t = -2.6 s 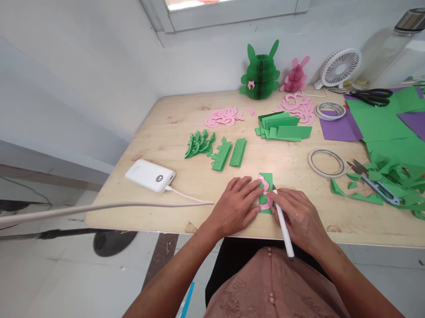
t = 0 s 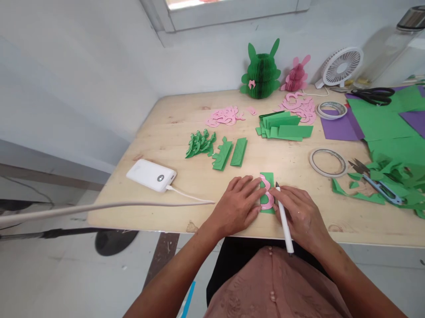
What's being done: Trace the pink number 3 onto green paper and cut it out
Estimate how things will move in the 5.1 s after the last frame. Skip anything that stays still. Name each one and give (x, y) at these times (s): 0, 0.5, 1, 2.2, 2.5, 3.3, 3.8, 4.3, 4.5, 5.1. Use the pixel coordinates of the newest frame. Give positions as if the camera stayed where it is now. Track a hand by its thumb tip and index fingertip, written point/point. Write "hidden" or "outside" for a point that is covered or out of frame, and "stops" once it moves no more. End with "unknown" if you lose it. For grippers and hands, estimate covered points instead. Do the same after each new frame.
right hand: (278, 205)/(267, 191) (276, 206)/(265, 196) stops

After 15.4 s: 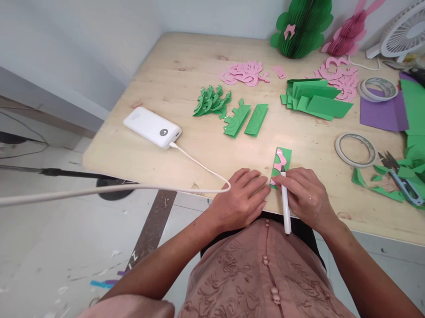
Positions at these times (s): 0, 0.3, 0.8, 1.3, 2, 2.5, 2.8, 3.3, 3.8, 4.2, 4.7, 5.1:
white pen: (286, 202) (285, 202) (285, 201) (284, 200) (283, 201) (283, 201) (283, 201) (283, 201) (294, 201) (299, 214) (294, 211) (301, 215)
right hand: (284, 185)/(272, 181) (284, 184)/(272, 181) (284, 184)/(272, 180) (285, 183)/(271, 179) (285, 184)/(272, 180) (284, 184)/(272, 180) (285, 184)/(272, 179) (285, 184)/(271, 179) (291, 184)/(282, 176) (293, 193)/(285, 184) (295, 192)/(283, 184) (293, 195)/(285, 185)

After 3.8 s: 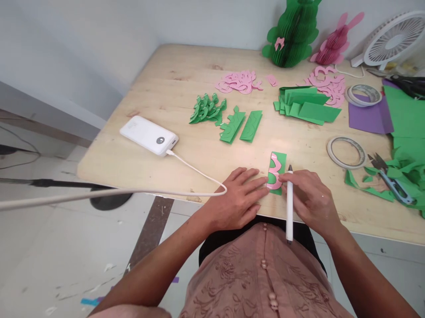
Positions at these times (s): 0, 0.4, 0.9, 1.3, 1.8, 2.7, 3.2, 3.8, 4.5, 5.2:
white pen: (290, 204) (295, 216) (290, 214) (297, 218) (289, 220) stops
left hand: (259, 205)/(270, 192) (258, 205)/(269, 193) (259, 205)/(270, 193) (259, 205)/(269, 193) (259, 205)/(270, 193) (259, 198)/(271, 186) (265, 195)/(277, 184) (265, 194)/(277, 182) (273, 186)/(276, 182) (270, 185)/(273, 182)
right hand: (286, 188)/(277, 180) (288, 196)/(280, 188) (290, 195)/(278, 188) (289, 198)/(280, 189) (286, 199)/(273, 190) (288, 198)/(274, 189) (289, 199)/(272, 189) (288, 198)/(273, 191) (288, 199)/(272, 190) (289, 199)/(270, 188)

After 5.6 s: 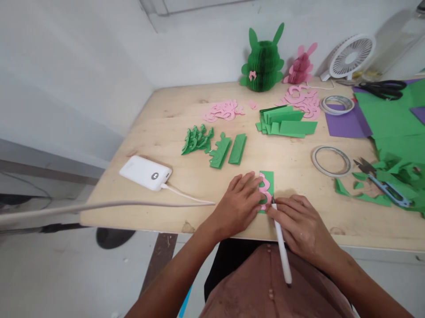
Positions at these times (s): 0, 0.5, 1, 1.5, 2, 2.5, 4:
white pen: (281, 242) (281, 242) (284, 243) (318, 241) (322, 237) (322, 232) (312, 232)
right hand: (279, 217)/(261, 209) (279, 217)/(261, 210) (281, 217)/(262, 209) (299, 212)/(294, 202) stops

